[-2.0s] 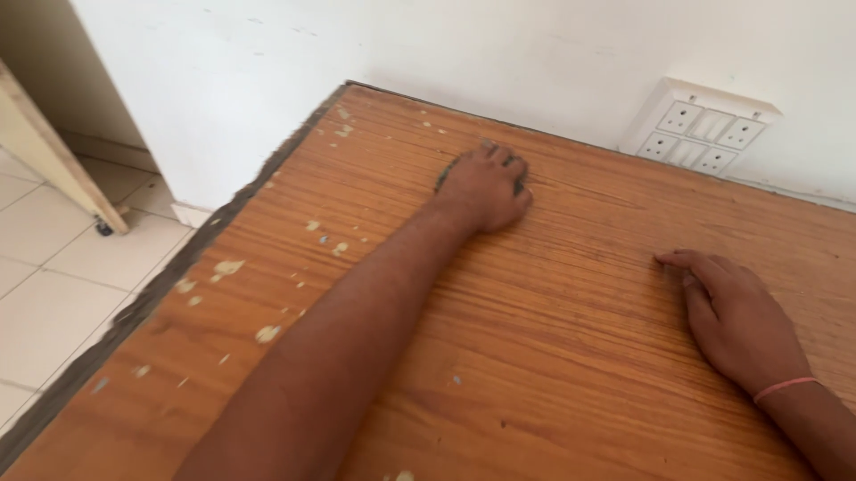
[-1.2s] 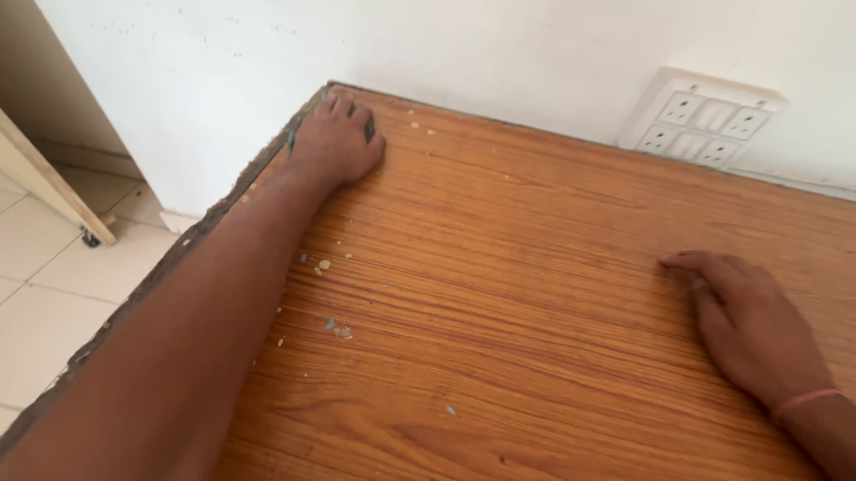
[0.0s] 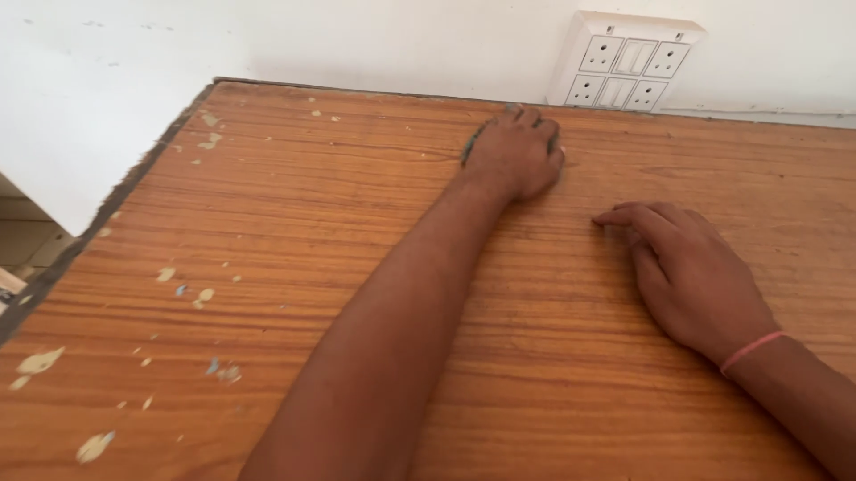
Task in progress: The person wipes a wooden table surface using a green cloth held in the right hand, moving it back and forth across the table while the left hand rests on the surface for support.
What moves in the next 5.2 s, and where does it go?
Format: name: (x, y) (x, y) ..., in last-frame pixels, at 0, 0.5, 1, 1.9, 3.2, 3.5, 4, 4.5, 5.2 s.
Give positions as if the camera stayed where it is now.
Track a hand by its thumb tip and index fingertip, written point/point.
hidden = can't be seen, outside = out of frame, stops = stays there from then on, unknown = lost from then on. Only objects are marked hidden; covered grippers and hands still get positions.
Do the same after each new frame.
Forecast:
green cloth: (510, 142) (424, 105) (346, 178) (519, 159) (490, 234) (480, 177) (334, 186) (467, 273) (469, 145)
left hand: (560, 148)/(547, 125) (473, 108)/(458, 86) (402, 183)/(385, 151) (570, 175)/(561, 143) (561, 253)/(542, 206) (533, 193)/(520, 157) (393, 194)/(375, 154) (541, 312)/(522, 249) (523, 169)/(513, 135)
right hand: (635, 239)/(608, 224) (639, 233)/(610, 217) (643, 244)/(614, 227) (636, 256)/(612, 224) (568, 239)/(568, 193) (572, 230)/(570, 192) (572, 233)/(570, 193) (571, 233)/(569, 194) (590, 231)/(588, 189)

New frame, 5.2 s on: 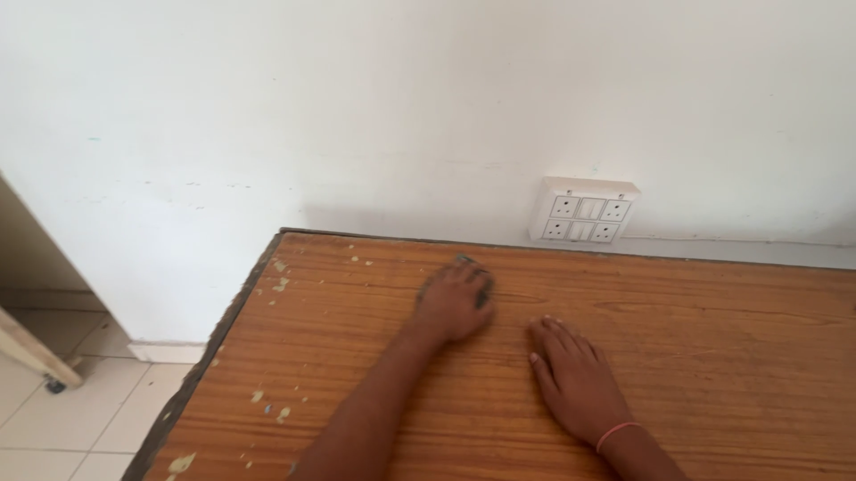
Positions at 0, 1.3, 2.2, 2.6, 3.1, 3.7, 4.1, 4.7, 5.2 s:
green cloth: (456, 285) (367, 362) (357, 267) (428, 298) (361, 343) (300, 282) (414, 261) (434, 304) (401, 422)
left hand: (493, 304)/(488, 276) (393, 400)/(404, 356) (392, 267)/(379, 248) (462, 310)/(459, 284) (389, 365)/(390, 330) (338, 283)/(324, 259) (451, 271)/(442, 254) (472, 316)/(468, 292) (438, 448)/(441, 398)
right hand: (537, 355)/(537, 322) (467, 387)/(477, 335) (468, 382)/(475, 331) (470, 381)/(482, 335) (472, 384)/(481, 337) (476, 378)/(482, 330) (473, 373)/(480, 327) (482, 371)/(490, 338) (483, 376)/(495, 350)

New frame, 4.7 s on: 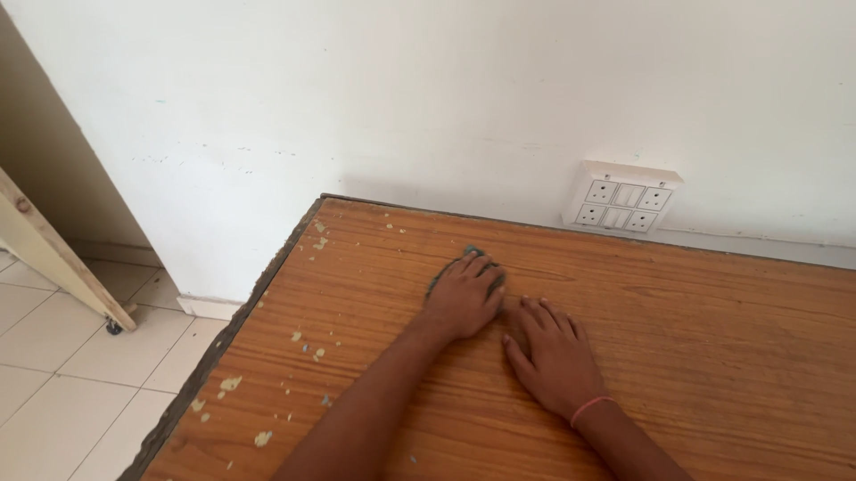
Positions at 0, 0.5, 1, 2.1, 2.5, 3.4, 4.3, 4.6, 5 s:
green cloth: (464, 277) (430, 375) (334, 308) (483, 269) (480, 344) (336, 239) (414, 343) (463, 400) (376, 320)
left hand: (500, 289)/(497, 267) (463, 401)/(467, 357) (371, 320)/(363, 291) (520, 285)/(507, 255) (520, 371)/(514, 327) (372, 247)/(358, 229) (459, 373)/(454, 334) (508, 446)/(508, 394) (405, 345)/(404, 310)
right hand: (507, 339)/(516, 310) (508, 342)/(521, 321) (507, 341)/(522, 316) (563, 306)/(558, 291) (536, 329)/(531, 307) (512, 331)/(509, 312) stops

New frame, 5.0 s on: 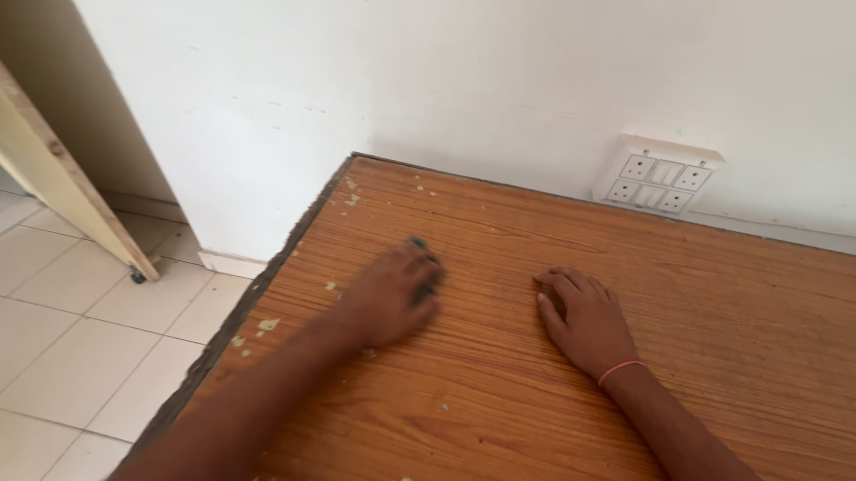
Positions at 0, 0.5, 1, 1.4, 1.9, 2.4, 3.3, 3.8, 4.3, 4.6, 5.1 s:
green cloth: (408, 274) (370, 199) (459, 227) (491, 295) (502, 279) (519, 227) (403, 230) (450, 319) (410, 233) (374, 194) (488, 218)
left hand: (437, 301)/(436, 267) (402, 208)/(393, 186) (498, 243)/(491, 217) (532, 326)/(529, 288) (539, 310)/(540, 273) (552, 250)/(550, 222) (438, 246)/(430, 221) (483, 348)/(472, 289) (432, 252)/(418, 210) (400, 202)/(381, 170) (515, 205)/(504, 186)
right hand: (544, 299)/(542, 281) (541, 294)/(541, 278) (545, 292)/(544, 280) (559, 297)/(548, 282) (565, 302)/(555, 275) (563, 299)/(556, 272) (557, 299)/(550, 276) (557, 303)/(553, 283) (558, 299)/(552, 280) stops

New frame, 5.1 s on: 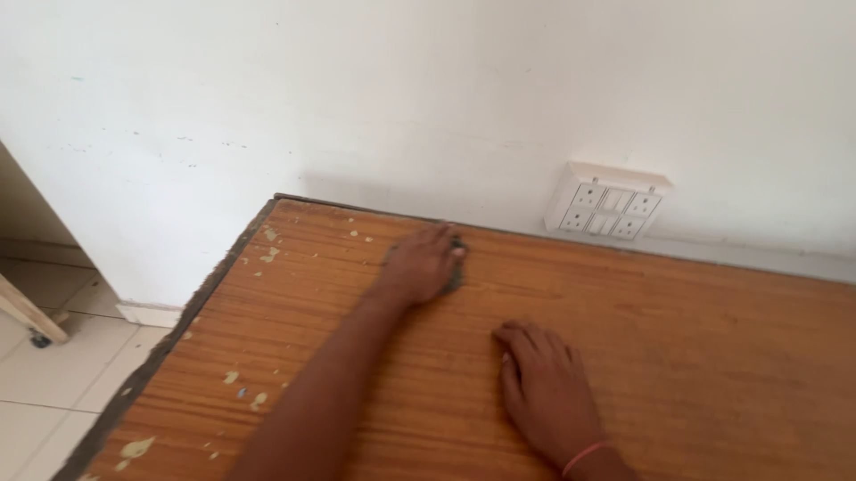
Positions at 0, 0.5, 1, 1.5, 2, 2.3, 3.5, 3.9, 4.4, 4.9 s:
green cloth: (431, 259) (429, 306) (321, 374) (255, 323) (288, 262) (356, 239) (472, 377) (361, 297) (315, 226) (438, 260)
left hand: (458, 245)/(447, 222) (464, 305)/(451, 268) (353, 368)/(335, 323) (281, 317)/(259, 281) (316, 253)/(297, 227) (389, 233)/(369, 218) (501, 383)/(500, 338) (384, 292)/(381, 262) (333, 223)/(332, 198) (465, 256)/(465, 235)
right hand: (506, 354)/(499, 330) (511, 357)/(502, 338) (514, 375)/(505, 353) (510, 368)/(504, 347) (503, 361)/(497, 341) (504, 356)/(497, 335) (537, 348)/(529, 336) (525, 353)/(525, 339) (520, 349)/(524, 330) (517, 350)/(520, 332)

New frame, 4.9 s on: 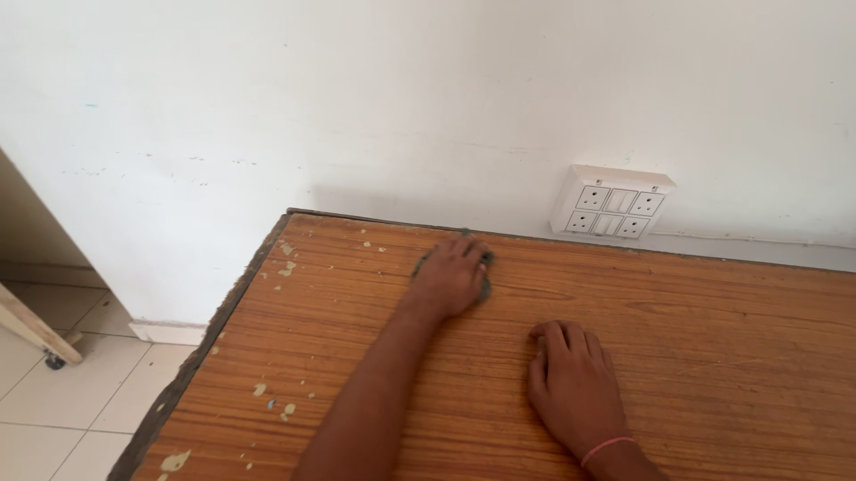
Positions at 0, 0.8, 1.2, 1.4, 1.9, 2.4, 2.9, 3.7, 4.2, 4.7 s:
green cloth: (455, 270) (430, 309) (349, 326) (291, 334) (295, 288) (314, 244) (339, 263) (429, 333) (440, 277) (490, 263)
left hand: (480, 265)/(479, 244) (457, 302)/(457, 280) (371, 314)/(368, 291) (314, 320)/(311, 296) (315, 274)/(309, 253) (334, 233)/(326, 218) (366, 247)/(352, 231) (461, 333)/(458, 301) (472, 271)/(459, 248) (522, 257)/(511, 235)
right hand: (537, 353)/(539, 337) (544, 352)/(544, 336) (543, 352)/(544, 337) (542, 353)/(543, 336) (539, 352)/(542, 336) (535, 357)/(536, 334) (536, 353)/(541, 337) (535, 361)/(558, 387) (523, 361)/(554, 402) (526, 362)/(551, 400)

